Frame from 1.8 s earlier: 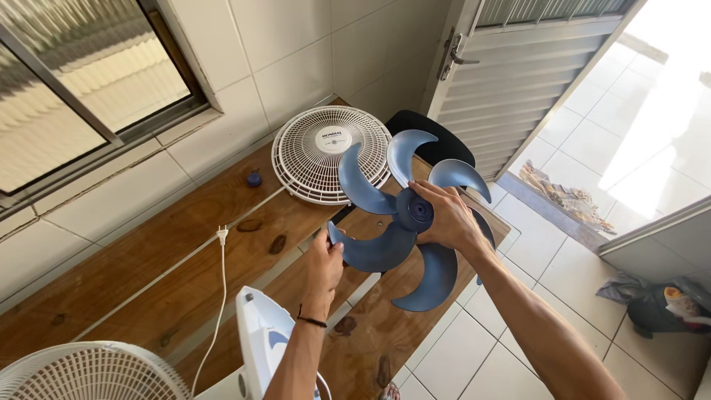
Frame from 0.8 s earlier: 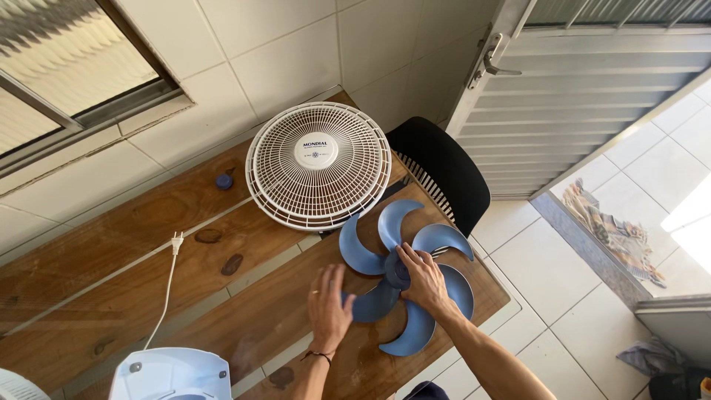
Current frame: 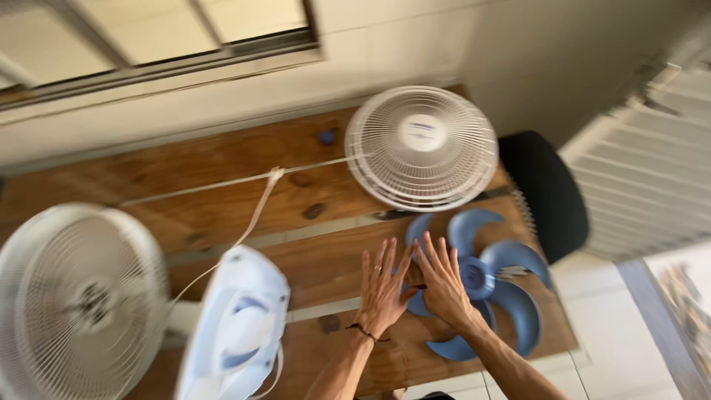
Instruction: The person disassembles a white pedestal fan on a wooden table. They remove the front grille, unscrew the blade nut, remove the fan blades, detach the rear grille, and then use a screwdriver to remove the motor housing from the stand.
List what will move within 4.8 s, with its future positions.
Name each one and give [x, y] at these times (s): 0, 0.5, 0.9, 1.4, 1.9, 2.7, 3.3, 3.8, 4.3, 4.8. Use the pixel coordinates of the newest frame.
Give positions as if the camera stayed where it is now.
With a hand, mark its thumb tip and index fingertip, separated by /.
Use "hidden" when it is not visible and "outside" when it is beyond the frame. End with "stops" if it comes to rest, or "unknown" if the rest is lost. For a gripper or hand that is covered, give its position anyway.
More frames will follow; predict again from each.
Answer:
left hand: [418, 292]/[411, 244] [164, 290]/[103, 255] [58, 324]/[0, 301] [48, 301]/[16, 274] [70, 296]/[57, 260] [85, 290]/[84, 266] [79, 289]/[81, 269] [76, 300]/[70, 269] [83, 300]/[82, 267] [72, 306]/[72, 267]
right hand: [425, 280]/[417, 239] [188, 285]/[156, 234] [90, 294]/[40, 247] [81, 295]/[40, 250] [101, 291]/[87, 253] [88, 278]/[95, 265] [95, 282]/[91, 256] [105, 293]/[97, 264] [76, 337]/[73, 286] [93, 369]/[97, 318]

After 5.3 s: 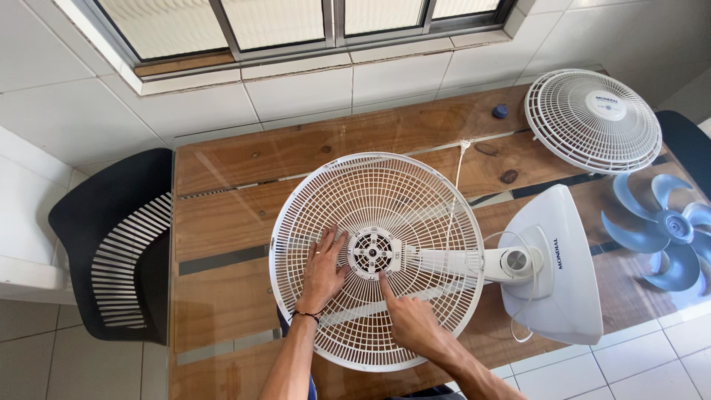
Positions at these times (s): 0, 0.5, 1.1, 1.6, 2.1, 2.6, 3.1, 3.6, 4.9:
left hand: [350, 270]/[346, 233] [355, 259]/[348, 239] [359, 220]/[347, 190] [379, 187]/[377, 153] [373, 166]/[377, 165] [375, 168]/[380, 168] [327, 198]/[312, 169] [288, 243]/[303, 245] [290, 240]/[307, 242]
right hand: [406, 316]/[387, 271] [402, 279]/[400, 252] [376, 236]/[377, 232] [379, 232]/[378, 231] [375, 238]/[375, 236] [377, 238]/[377, 235] [380, 234]/[381, 230] [355, 277]/[360, 254] [360, 266]/[358, 247]

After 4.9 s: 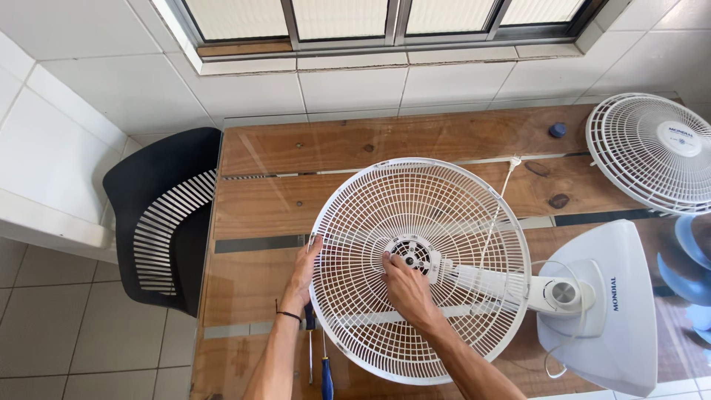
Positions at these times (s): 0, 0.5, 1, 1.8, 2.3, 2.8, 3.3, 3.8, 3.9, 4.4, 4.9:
white rear fan grille with center hole: [414, 263] [408, 262] [411, 251] [411, 250] [412, 249] [411, 251] [398, 256] [399, 255] [397, 254] [393, 250] [400, 248]
left hand: [319, 237]/[335, 240] [302, 321]/[330, 306] [361, 328]/[368, 316] [360, 335]/[368, 315] [360, 336]/[366, 314] [355, 330]/[365, 313] [386, 292]/[385, 284] [424, 274]/[423, 256] [423, 273]/[422, 258] [416, 268]/[421, 257] [419, 269]/[429, 255]
right hand: [385, 272]/[386, 253] [410, 290]/[405, 282] [410, 289]/[401, 274] [406, 277]/[401, 274] [411, 274]/[399, 274] [417, 277]/[405, 274] [491, 257]/[525, 232] [492, 280]/[505, 256] [490, 281]/[506, 257] [492, 275]/[506, 250] [495, 280]/[510, 245]

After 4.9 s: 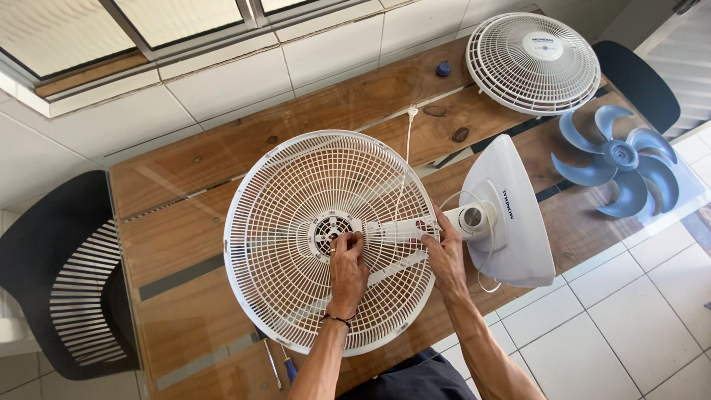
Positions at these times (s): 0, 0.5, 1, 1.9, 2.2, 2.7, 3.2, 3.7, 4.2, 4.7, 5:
white rear fan grille with center hole: [332, 239] [333, 243] [333, 241] [562, 89] [607, 97] [518, 112] [479, 114] [448, 98] [421, 99] [423, 88] [417, 94]
white fan stand with motor and base: [460, 221] [460, 221] [460, 221] [433, 239] [425, 242] [368, 276] [291, 240] stops
white power cord with plug: [409, 139] [409, 139] [409, 139] [409, 139] [409, 139] [409, 139] [409, 139] [409, 139] [409, 139] [350, 182] [308, 172]
left hand: [358, 251]/[363, 235] [360, 258]/[353, 229] [229, 269]/[241, 265] [463, 254]/[465, 211] [467, 255]/[454, 210] [392, 283]/[417, 252] [423, 171]/[403, 151] [398, 157]/[385, 139] [380, 164]/[365, 154] [339, 209]/[340, 211] [386, 161]/[380, 141]
right hand: [424, 239]/[428, 201] [426, 242]/[427, 203] [430, 249]/[432, 218] [654, 202]/[682, 159] [667, 193]/[710, 162] [573, 190]/[602, 163] [508, 182]/[536, 163] [496, 165]/[491, 151] [467, 160]/[463, 154] [459, 157]/[453, 149] [451, 164]/[447, 158]

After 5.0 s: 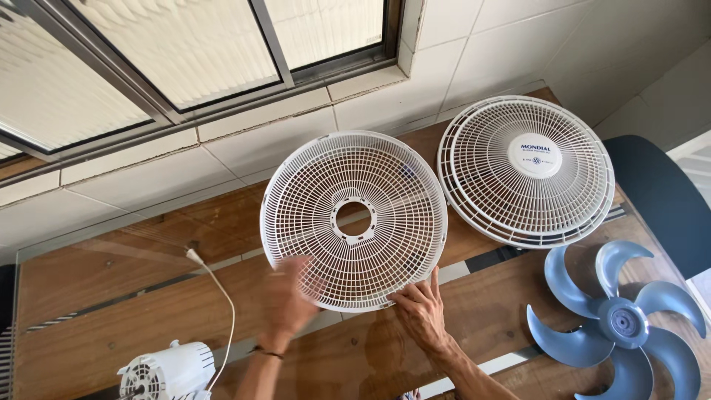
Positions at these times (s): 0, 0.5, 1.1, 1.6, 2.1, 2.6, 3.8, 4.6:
white fan stand with motor and base: [170, 380] [170, 380] [170, 380] [170, 380] [170, 380] outside outside [248, 396]
left hand: [315, 288]/[310, 263] [379, 317]/[368, 273] [382, 319]/[365, 275] [350, 317]/[326, 269] outside/[133, 398] outside/[172, 381] outside outside
right hand: [396, 305]/[391, 297] [395, 310]/[382, 260] [393, 315]/[380, 261] [373, 337]/[363, 278] outside/[197, 370] outside/[250, 364] outside/[135, 377] [232, 381]/[220, 366]

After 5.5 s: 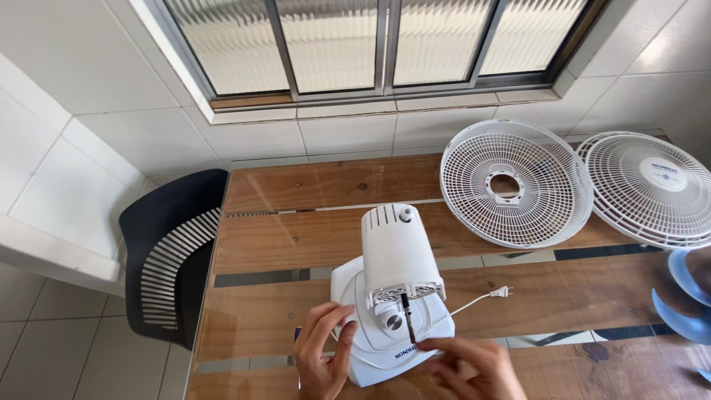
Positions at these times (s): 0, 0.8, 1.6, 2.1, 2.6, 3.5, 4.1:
white fan stand with motor and base: [394, 300] [399, 298] [391, 288] [387, 281] [386, 289] [387, 284] [399, 290]
left hand: [353, 321]/[346, 307] [400, 316]/[368, 249] [378, 235]/[349, 199] [367, 231]/[350, 201] [374, 237]/[346, 202] [355, 247]/[372, 230] [394, 286]/[358, 212]
right hand: [430, 362]/[422, 340] [429, 303]/[444, 255] [405, 252]/[407, 214] [360, 284]/[366, 216] [424, 281]/[417, 207] [388, 319]/[373, 260] [437, 264]/[441, 228]

